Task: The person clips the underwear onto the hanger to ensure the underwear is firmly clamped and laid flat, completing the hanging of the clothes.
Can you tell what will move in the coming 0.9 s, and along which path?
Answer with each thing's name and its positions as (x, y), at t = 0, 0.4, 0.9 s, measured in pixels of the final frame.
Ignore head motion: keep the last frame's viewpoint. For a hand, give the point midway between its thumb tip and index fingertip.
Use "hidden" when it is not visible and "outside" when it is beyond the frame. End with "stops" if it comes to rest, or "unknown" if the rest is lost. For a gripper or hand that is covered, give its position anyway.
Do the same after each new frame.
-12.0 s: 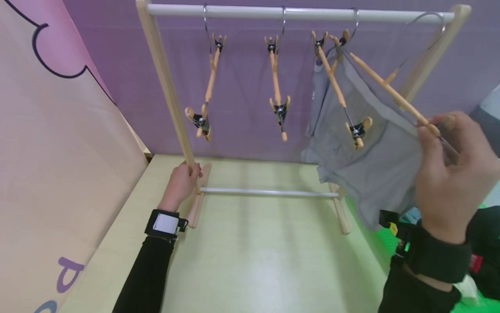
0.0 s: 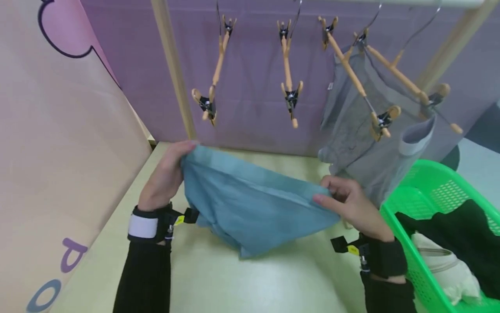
blue boxer briefs: (252, 203) (275, 209) (256, 202)
right hand: (321, 199) (331, 189) (344, 192)

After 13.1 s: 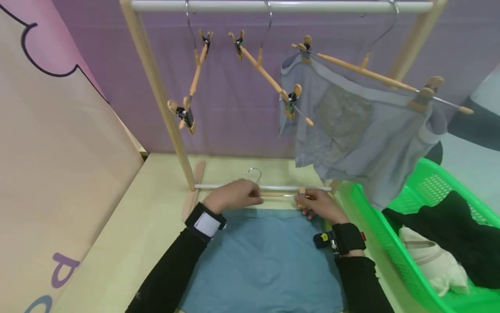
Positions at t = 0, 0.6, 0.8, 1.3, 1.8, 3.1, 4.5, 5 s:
wooden clip hanger: (262, 196) (256, 196) (256, 197) (253, 198) (252, 199) (252, 200) stops
blue boxer briefs: (264, 261) (264, 261) (264, 261) (264, 261) (264, 257) (266, 256) (254, 257) (254, 257)
left hand: (262, 202) (307, 194) (308, 195) (306, 195) (306, 192) (302, 195) (196, 195) (209, 208)
right hand: (297, 199) (299, 198) (303, 199) (314, 205) (307, 211) (305, 201) (305, 205) (283, 183)

